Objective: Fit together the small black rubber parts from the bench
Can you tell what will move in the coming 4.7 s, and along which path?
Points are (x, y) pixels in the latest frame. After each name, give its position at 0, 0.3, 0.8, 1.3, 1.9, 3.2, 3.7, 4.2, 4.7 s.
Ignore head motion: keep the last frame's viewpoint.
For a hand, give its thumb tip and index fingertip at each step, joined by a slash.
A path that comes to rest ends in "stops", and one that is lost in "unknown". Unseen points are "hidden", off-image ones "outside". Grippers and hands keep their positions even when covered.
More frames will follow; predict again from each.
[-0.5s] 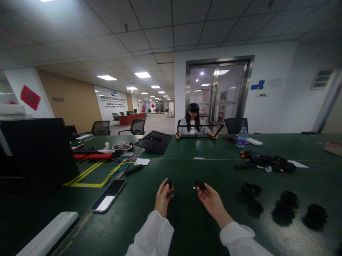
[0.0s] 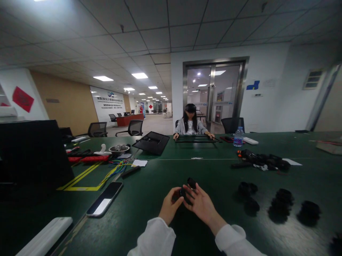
black rubber ring: (181, 192) (181, 199) (235, 184) (258, 202) (297, 232) stops
black rubber sleeve: (191, 183) (190, 185) (232, 172) (262, 192) (310, 223) hidden (299, 224) stops
black rubber ring: (283, 198) (283, 198) (283, 198) (283, 198) (283, 198) (279, 203) (197, 198) (179, 199) (181, 196)
black rubber sleeve: (284, 193) (284, 193) (284, 193) (284, 193) (284, 193) (285, 195) (202, 193) (184, 197) (185, 195)
left hand: (183, 197)/(183, 189) (187, 202)/(187, 193) (181, 196)/(182, 190) (180, 196)/(180, 190) (180, 196)/(180, 190) (179, 194)/(180, 189) (183, 199)/(183, 190) (184, 207)/(184, 189) (183, 200)/(181, 189)
right hand: (195, 184)/(190, 185) (193, 186)/(190, 189) (236, 176)/(236, 175) (281, 217)/(281, 218) (307, 223)/(313, 220) (278, 208)/(275, 200) (198, 189)/(198, 192) (187, 193)/(184, 192) (189, 193)/(186, 190)

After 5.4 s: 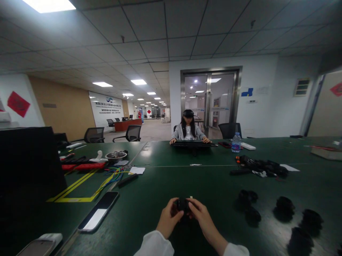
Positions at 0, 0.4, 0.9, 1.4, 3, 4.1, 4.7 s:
left hand: (183, 211)/(181, 200) (180, 205)/(178, 199) (178, 203)/(179, 200) (179, 204)/(176, 204) (182, 207)/(180, 202) (179, 206)/(179, 199) (179, 205)/(178, 197)

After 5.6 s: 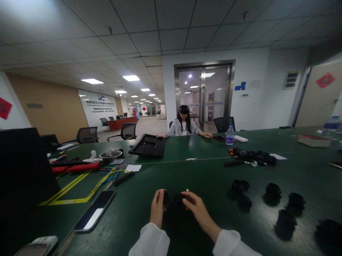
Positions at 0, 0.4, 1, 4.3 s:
black rubber sleeve: (180, 199) (190, 190) (183, 192) hidden
black rubber ring: (273, 193) (273, 193) (273, 193) (217, 166)
black rubber sleeve: (274, 188) (274, 188) (274, 188) (223, 164)
left hand: (163, 191)/(167, 192) (159, 191)/(158, 189) (169, 194)/(169, 191) (173, 198)/(175, 195)
right hand: (184, 199)/(182, 193) (196, 189)/(192, 189) (188, 193)/(188, 189) (220, 164)/(221, 158)

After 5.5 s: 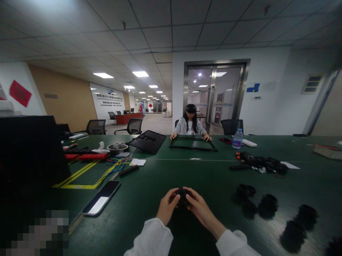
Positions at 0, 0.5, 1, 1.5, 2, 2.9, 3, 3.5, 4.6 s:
black rubber sleeve: (183, 194) (183, 193) (181, 198) (180, 201) (181, 195) stops
right hand: (188, 195)/(185, 188) (189, 194)/(186, 188) (187, 198)/(184, 192) (184, 204)/(181, 195) (187, 196)/(185, 190) (185, 201)/(183, 193) (185, 199)/(184, 192) (186, 197)/(185, 192) (186, 201)/(184, 192)

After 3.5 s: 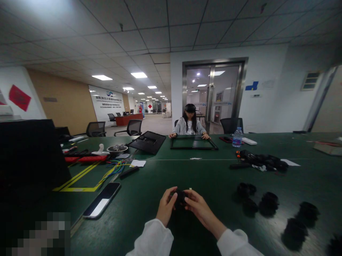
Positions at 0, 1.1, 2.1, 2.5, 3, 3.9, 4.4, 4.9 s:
black rubber ring: (178, 198) (178, 199) (178, 198) (174, 197) (171, 196) (164, 191) (174, 194) (199, 203)
black rubber sleeve: (182, 198) (182, 198) (182, 198) (182, 197) (186, 193) (205, 187) (217, 184) (197, 191)
left hand: (176, 194)/(177, 188) (176, 193)/(178, 189) (175, 191)/(177, 196) (171, 189)/(175, 193) (168, 188)/(173, 191) (160, 187)/(164, 188) (179, 197)/(177, 187) (193, 209)/(193, 195)
right hand: (186, 198)/(185, 192) (186, 201)/(184, 193) (187, 199)/(185, 193) (189, 196)/(187, 191) (192, 192)/(189, 188) (209, 186)/(205, 185) (220, 186)/(214, 183) (199, 189)/(194, 191)

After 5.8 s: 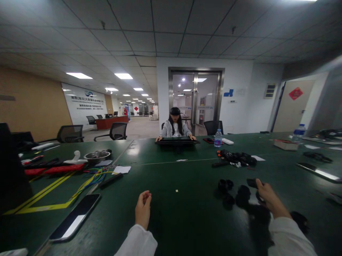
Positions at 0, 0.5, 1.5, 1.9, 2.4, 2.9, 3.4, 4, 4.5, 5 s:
black rubber ring: (235, 201) (260, 200) (261, 205) (261, 203) (262, 200) stops
black rubber sleeve: (230, 188) (253, 187) (261, 197) stops
small black rubber fitting: (222, 185) (222, 185) (222, 185) (222, 185) (221, 182) (217, 176) (186, 191) (168, 201) (167, 200) (165, 204)
left hand: (151, 195)/(149, 192) (151, 196)/(149, 192) (151, 196)/(149, 192) (151, 196)/(149, 192) (151, 196)/(149, 192) (152, 196)/(150, 192) (162, 200)/(159, 192) (168, 208)/(167, 195) (167, 202)/(165, 193) (166, 200)/(165, 195)

